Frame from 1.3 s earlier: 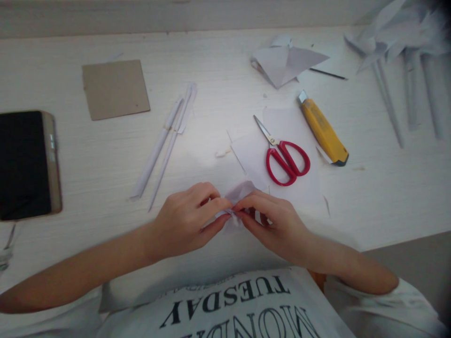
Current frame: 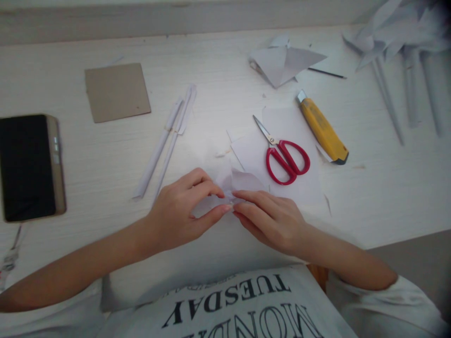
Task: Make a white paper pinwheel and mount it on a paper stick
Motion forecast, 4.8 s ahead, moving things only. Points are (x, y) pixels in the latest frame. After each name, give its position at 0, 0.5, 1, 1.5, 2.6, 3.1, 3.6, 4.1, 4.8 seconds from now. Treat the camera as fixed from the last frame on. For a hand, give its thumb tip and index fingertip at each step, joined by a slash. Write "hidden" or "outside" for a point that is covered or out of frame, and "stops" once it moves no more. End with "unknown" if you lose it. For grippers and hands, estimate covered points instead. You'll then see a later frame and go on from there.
white paper pinwheel: (235, 192) (228, 188) (225, 192) (219, 192) (221, 181) (201, 170) (197, 181) (198, 181) (199, 187)
small white-tipped pin: hidden hidden (228, 203) (230, 205) hidden hidden hidden (201, 203) hidden
left hand: (224, 206)/(222, 197) (224, 202)/(224, 202) (220, 199)/(221, 204) (213, 201)/(216, 201) (210, 206)/(220, 202) (200, 197)/(208, 187) (190, 200)/(197, 199) (189, 201)/(199, 204) (190, 206)/(198, 212)
right hand: (244, 218)/(237, 209) (241, 212)/(234, 207) (239, 212)/(235, 205) (240, 215)/(235, 211) (237, 219)/(226, 206) unknown

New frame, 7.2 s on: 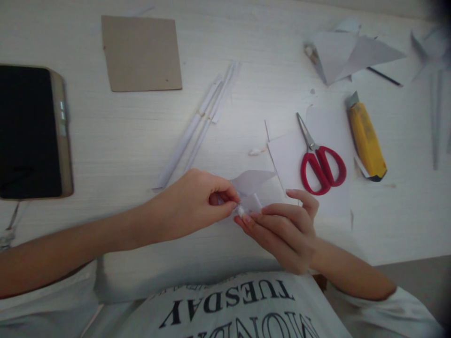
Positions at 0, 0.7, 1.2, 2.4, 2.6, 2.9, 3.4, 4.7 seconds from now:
right hand: (246, 219)/(248, 229) (243, 221)/(248, 225) (245, 221)/(248, 222) (251, 225)/(245, 223) (252, 226)/(245, 223) (248, 223)/(247, 223) (249, 224)/(248, 226) (243, 221)/(252, 224)

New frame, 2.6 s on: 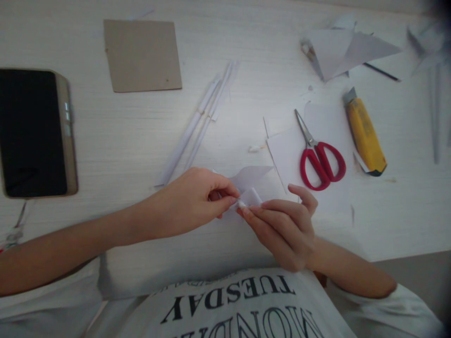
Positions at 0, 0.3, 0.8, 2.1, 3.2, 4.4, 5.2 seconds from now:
white paper pinwheel: (247, 190) (248, 190) (248, 190) (248, 192) (249, 194) stops
left hand: (234, 201)/(238, 209) (234, 202)/(238, 209) (234, 203)/(237, 210) (234, 203)/(240, 210) (234, 204)/(234, 210) (228, 217)/(237, 218) (231, 215)/(236, 216)
right hand: (252, 220)/(245, 218) (248, 217)/(247, 217) (249, 219)/(248, 220) (243, 216)/(252, 219) (250, 222)/(249, 225) unknown

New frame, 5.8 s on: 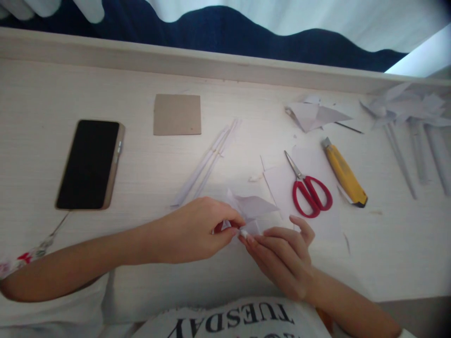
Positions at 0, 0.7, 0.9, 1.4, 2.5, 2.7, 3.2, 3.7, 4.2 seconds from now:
white paper pinwheel: (249, 213) (252, 221) (245, 217) (244, 216) (254, 220) (254, 220) (250, 219) (247, 223) (245, 225)
left hand: (237, 231)/(250, 234) (238, 236)/(246, 240) (237, 232)/(248, 224) (239, 232)/(240, 226) (238, 233)/(244, 235) (237, 235)/(244, 238) (240, 237)/(246, 232) (245, 249)/(244, 235) (243, 256)/(241, 233)
right hand: (249, 241)/(250, 243) (250, 247)/(247, 246) (249, 245)/(248, 246) (251, 246)/(249, 248) (251, 249)/(248, 248) (252, 249)/(248, 249) (249, 247)/(251, 253) (247, 250)/(254, 254) (250, 284)/(255, 232)

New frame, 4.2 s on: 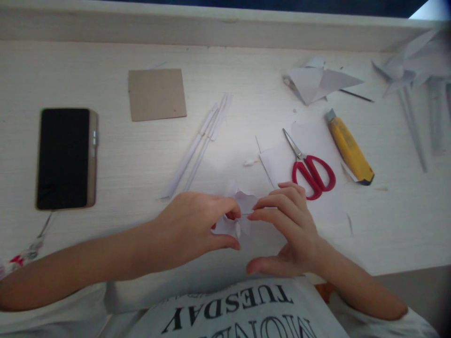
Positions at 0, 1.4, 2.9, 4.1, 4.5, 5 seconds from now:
left hand: (238, 245)/(236, 222) (237, 229)/(238, 214) stops
right hand: (245, 273)/(250, 220) (251, 224)/(245, 218) stops

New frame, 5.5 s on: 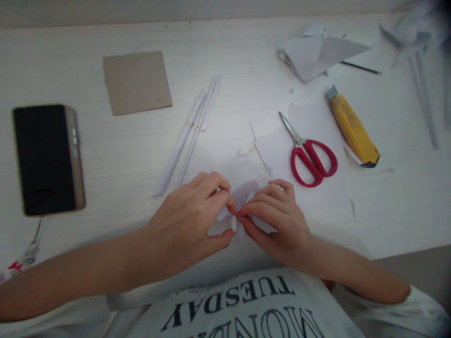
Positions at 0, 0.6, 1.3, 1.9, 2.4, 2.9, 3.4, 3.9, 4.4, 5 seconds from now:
white paper pinwheel: (238, 206) (244, 205) (239, 199) (242, 190) (231, 195) (230, 191) (232, 199) stops
small white-tipped pin: (234, 223) (234, 219) (229, 215) (224, 213) (219, 212) (226, 207) (220, 212) (221, 213) (222, 213) hidden
left hand: (230, 225)/(232, 212) (228, 220)/(234, 210) (226, 219)/(233, 207) (227, 215)/(232, 201) (231, 239)/(213, 225) (228, 217)/(218, 218) (222, 222)/(211, 218) (222, 223)/(215, 218) (222, 223)/(215, 216) (227, 225)/(220, 219)
right hand: (243, 216)/(240, 217) (263, 195)/(269, 181) (263, 191)/(261, 188) unknown

